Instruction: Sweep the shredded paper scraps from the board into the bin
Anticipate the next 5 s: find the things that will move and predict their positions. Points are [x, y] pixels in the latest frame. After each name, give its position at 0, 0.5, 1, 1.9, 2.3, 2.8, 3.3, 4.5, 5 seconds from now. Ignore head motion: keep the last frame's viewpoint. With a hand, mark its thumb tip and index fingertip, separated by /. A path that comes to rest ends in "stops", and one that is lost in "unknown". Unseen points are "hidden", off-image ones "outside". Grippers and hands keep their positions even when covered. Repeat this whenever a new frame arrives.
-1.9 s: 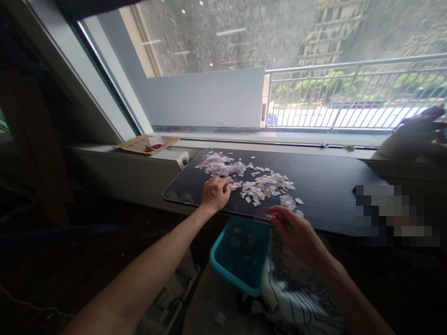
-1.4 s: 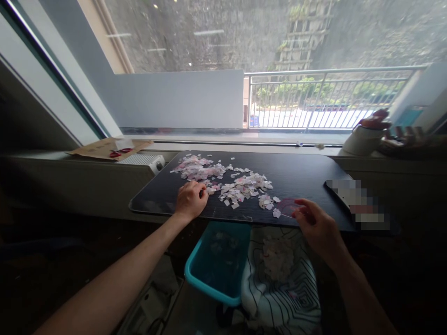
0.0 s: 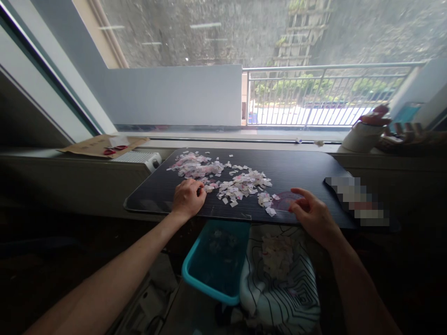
transparent pink protractor: [286, 202] [283, 194] [292, 196] [291, 194] [294, 198] [288, 197] [292, 199] [290, 199] [294, 201]
right hand: [290, 202]/[290, 189] [287, 197]/[287, 184] [296, 199]/[295, 187] [295, 195]/[295, 183] [301, 199]/[300, 187] [296, 201]/[293, 188] [297, 202]/[295, 189] [294, 203]/[292, 189] [299, 205]/[297, 191]

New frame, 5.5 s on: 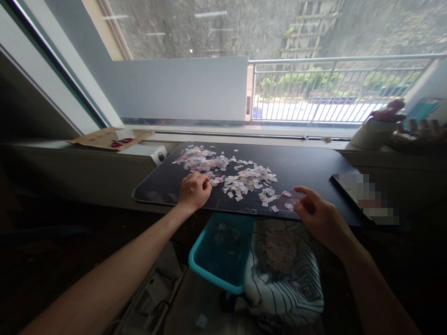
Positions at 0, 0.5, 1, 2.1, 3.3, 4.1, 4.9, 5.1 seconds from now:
transparent pink protractor: [291, 202] [280, 201] [282, 192] [258, 205] [303, 188] [301, 210] [295, 206] [291, 210]
right hand: [297, 203]/[294, 189] [291, 203]/[287, 189] [289, 197]/[287, 182] [269, 207]/[267, 191] [308, 192]/[308, 179] [309, 211]/[308, 197] [301, 209]/[301, 195] [302, 212]/[300, 197]

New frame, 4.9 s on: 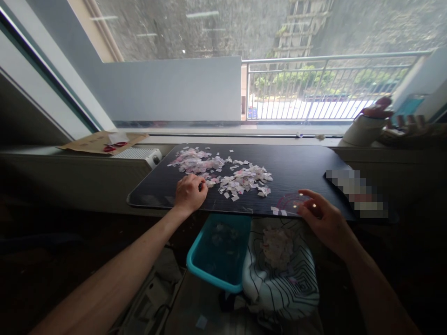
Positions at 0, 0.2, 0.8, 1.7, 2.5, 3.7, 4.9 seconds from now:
transparent pink protractor: [290, 204] [287, 208] [275, 185] [289, 189] [285, 207] [284, 207] [277, 181]
right hand: [296, 207]/[295, 193] [296, 209]/[294, 195] [282, 190]/[281, 176] [293, 191]/[293, 179] [295, 209]/[292, 196] [292, 209]/[289, 196] [283, 184]/[283, 172]

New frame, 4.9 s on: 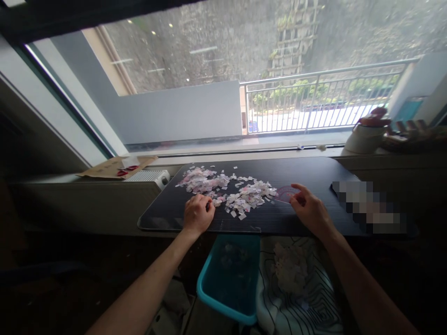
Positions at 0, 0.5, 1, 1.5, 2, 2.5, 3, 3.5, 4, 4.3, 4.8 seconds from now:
transparent pink protractor: [284, 195] [275, 203] [267, 204] [263, 209] [256, 218] [257, 222] [250, 229] [266, 195] [272, 196] [283, 202] [300, 214]
right hand: [290, 198]/[289, 185] [284, 206]/[281, 198] [277, 208]/[271, 201] [273, 212]/[266, 207] [267, 218]/[260, 214] [267, 224]/[261, 221] [261, 228]/[255, 225] [275, 201]/[271, 197] [285, 198]/[279, 194] [294, 206]/[289, 202] [310, 218]/[303, 213]

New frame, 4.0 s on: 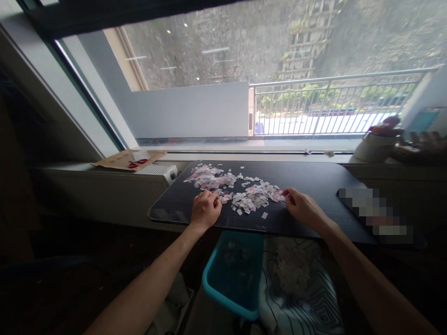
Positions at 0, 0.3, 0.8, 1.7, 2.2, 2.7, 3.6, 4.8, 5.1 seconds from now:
transparent pink protractor: [278, 197] [289, 203] [305, 217] [295, 205] [297, 215] [290, 214] [286, 218] [291, 221] [269, 223]
right hand: [291, 199]/[285, 196] [300, 208]/[295, 204] [315, 221]/[309, 216] [306, 208]/[297, 203] [307, 219]/[298, 214] [301, 220]/[291, 213] [295, 222]/[285, 217] [296, 228]/[291, 221] [276, 231]/[270, 224]

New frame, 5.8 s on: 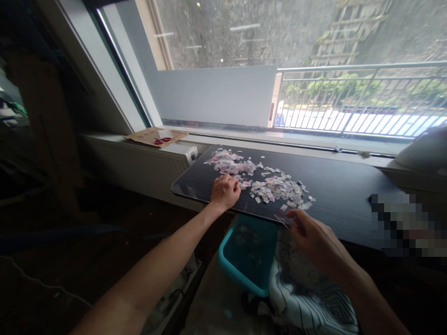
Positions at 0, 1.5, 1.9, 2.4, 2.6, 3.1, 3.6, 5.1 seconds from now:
transparent pink protractor: [284, 218] [315, 211] [318, 216] [327, 215] [319, 215] [307, 212] [302, 212] [301, 213]
right hand: [296, 226]/[288, 220] [329, 219]/[319, 207] [329, 222]/[317, 211] [338, 223]/[326, 212] [329, 221]/[319, 211] [313, 218]/[304, 207] [311, 218]/[302, 207] [306, 219]/[296, 206]

